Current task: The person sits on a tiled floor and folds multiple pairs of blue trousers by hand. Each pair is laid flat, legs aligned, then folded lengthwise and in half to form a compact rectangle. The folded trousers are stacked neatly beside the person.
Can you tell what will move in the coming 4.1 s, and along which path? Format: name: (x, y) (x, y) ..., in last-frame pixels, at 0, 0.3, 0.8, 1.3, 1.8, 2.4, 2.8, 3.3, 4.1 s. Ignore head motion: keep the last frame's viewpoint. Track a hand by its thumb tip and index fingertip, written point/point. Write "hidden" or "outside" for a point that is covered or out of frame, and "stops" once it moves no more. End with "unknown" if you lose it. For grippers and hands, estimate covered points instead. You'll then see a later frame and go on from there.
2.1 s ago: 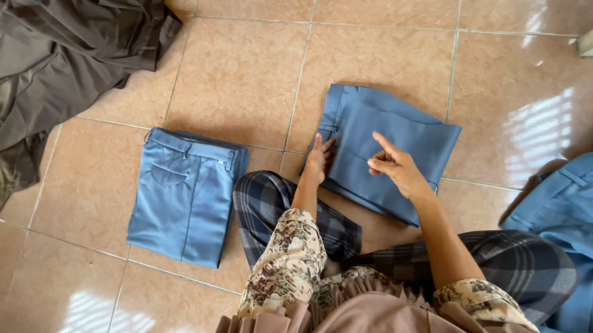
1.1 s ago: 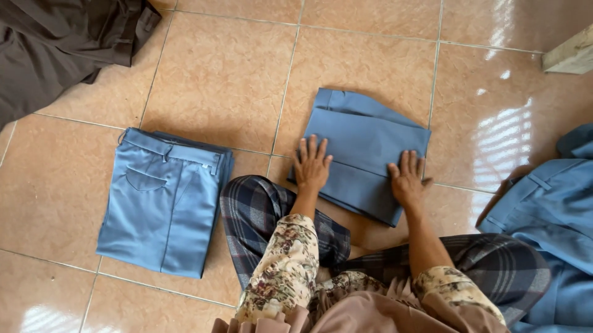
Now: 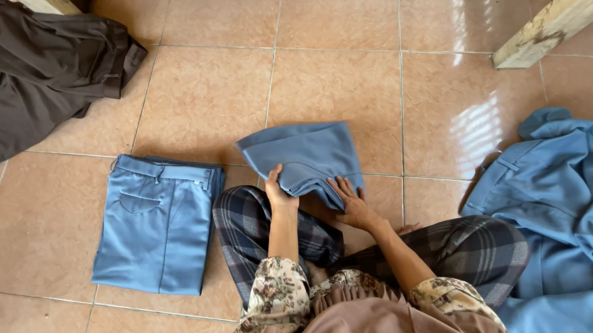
blue trousers: (306, 159) (289, 150) (318, 139) (332, 160) (334, 157) (145, 218) (158, 220) (160, 204) (160, 204)
left hand: (281, 162)/(276, 163) (300, 122)/(269, 128) (336, 180)/(332, 197) (343, 189)/(330, 193) (298, 178)/(297, 168) (148, 270)/(131, 269) (167, 275)/(143, 289) (173, 204)/(136, 206) (306, 150)/(280, 136)
right hand: (330, 219)/(330, 181) (338, 202)/(334, 200) (345, 187)/(364, 168) (364, 162)/(370, 161) (375, 127)/(376, 120) (174, 183)/(195, 157) (199, 193)/(210, 162) (181, 204)/(176, 179) (316, 151)/(326, 128)

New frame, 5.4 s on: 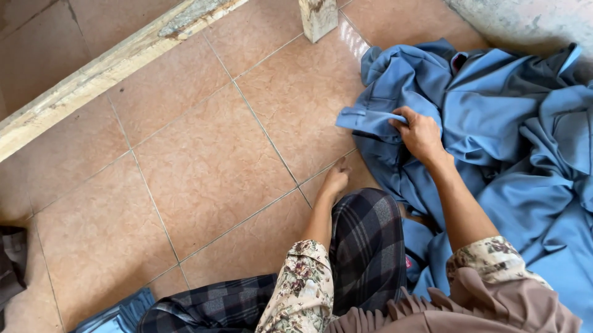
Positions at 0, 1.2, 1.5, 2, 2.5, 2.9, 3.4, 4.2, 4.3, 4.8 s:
blue trousers: (417, 130) (384, 135) (360, 157) (285, 163) (308, 162) (292, 162) (294, 175) (266, 199) (262, 202) (198, 235)
left hand: (352, 167)/(344, 158) (284, 136)/(278, 136) (249, 157)/(243, 157) (165, 185)/(161, 188) (240, 203)/(251, 218) (234, 181)/(237, 180) (222, 185)/(238, 186) (167, 205)/(173, 209) (152, 212)/(157, 216) (75, 296)/(79, 305)
right hand: (393, 121)/(394, 114) (334, 94)/(337, 86) (309, 99)/(311, 94) (213, 114)/(211, 106) (250, 122)/(251, 116) (264, 106)/(271, 108) (239, 189)/(238, 186) (269, 221)/(254, 216) (267, 224)/(253, 218) (236, 233)/(234, 226)

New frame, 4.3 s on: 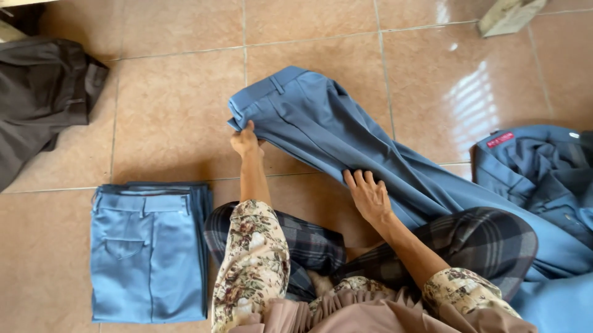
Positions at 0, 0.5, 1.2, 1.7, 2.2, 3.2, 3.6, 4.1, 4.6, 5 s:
blue trousers: (389, 166) (312, 165) (315, 158) (305, 150) (317, 156) (288, 125) (291, 154) stops
left hand: (250, 120)/(249, 126) (150, 160)/(144, 170) (128, 159)/(127, 178) (101, 164)/(70, 184) (271, 168)/(280, 158) (222, 172)/(223, 163) (265, 186)/(263, 183) (309, 197)/(305, 184) (314, 186)/(299, 171) (296, 183)/(298, 180)
right hand: (358, 188)/(348, 176) (329, 182)/(329, 174) (328, 201)/(322, 201) (303, 179)/(308, 181) (309, 186)/(307, 175) (425, 151)/(418, 148) (440, 153)/(434, 146) (422, 174)/(434, 172) (445, 128)/(450, 126) (447, 173)/(435, 157)

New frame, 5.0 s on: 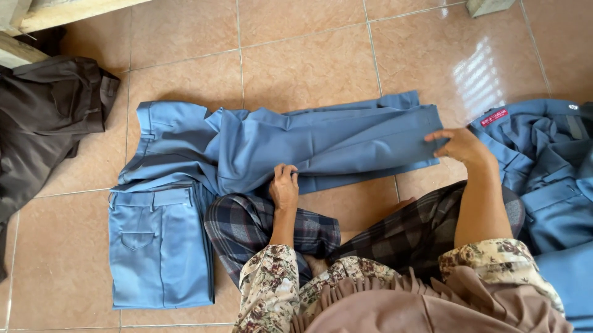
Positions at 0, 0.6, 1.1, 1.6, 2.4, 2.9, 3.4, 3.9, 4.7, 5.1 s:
blue trousers: (287, 146) (277, 145) (289, 138) (290, 141) (267, 130) (284, 145) (282, 143) (281, 146) (286, 146) (285, 149)
left hand: (293, 173)/(294, 170) (279, 165)/(281, 159) (269, 131)/(275, 129) (289, 134)/(287, 133) (218, 90)/(213, 89) (288, 180)/(291, 179) (241, 121)/(236, 118) (284, 186)/(282, 184) (292, 188)/(295, 186) (289, 190)/(292, 185)
right hand: (438, 154)/(425, 139) (453, 124)/(450, 109) (454, 92)/(445, 87) (462, 93)/(459, 79) (453, 11)/(457, 11) (421, 145)/(428, 147) (421, 61)/(431, 45) (425, 136)/(425, 117) (436, 144)/(435, 136) (429, 139)/(442, 130)

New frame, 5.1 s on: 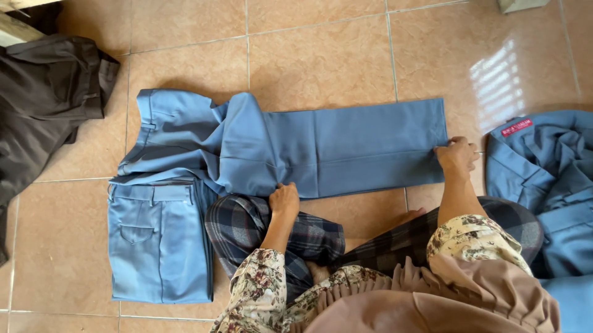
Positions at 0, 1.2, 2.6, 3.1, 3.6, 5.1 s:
blue trousers: (287, 150) (285, 148) (361, 147) (365, 141) (360, 147) (297, 138)
left hand: (289, 193)/(293, 188) (330, 153)/(320, 136) (423, 186)/(425, 172) (313, 182)/(313, 176) (320, 192)/(317, 188) (314, 156)/(305, 139)
right hand: (439, 148)/(453, 140) (418, 138)/(434, 123) unknown

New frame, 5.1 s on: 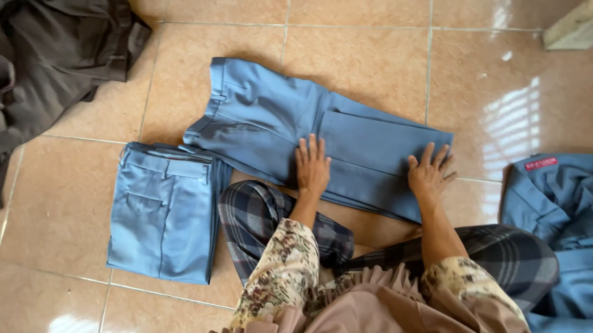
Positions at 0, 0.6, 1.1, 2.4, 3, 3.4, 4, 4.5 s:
blue trousers: (320, 139) (319, 142) (379, 145) (380, 148) (380, 150) (431, 160) (367, 151) (361, 147)
left hand: (333, 159)/(327, 141) (331, 170)/(326, 151) (379, 189)/(380, 168) (251, 153)/(230, 149) (372, 181)/(372, 167) (423, 207)/(425, 194) (310, 153)/(302, 150) (342, 168)/(340, 148)
right hand: (407, 158)/(426, 144) (421, 172)/(435, 171) (516, 165)/(535, 171) (502, 169)/(520, 171) (530, 173)/(539, 158) (511, 165)/(529, 132) (387, 160)/(392, 146) (346, 175)/(348, 157)

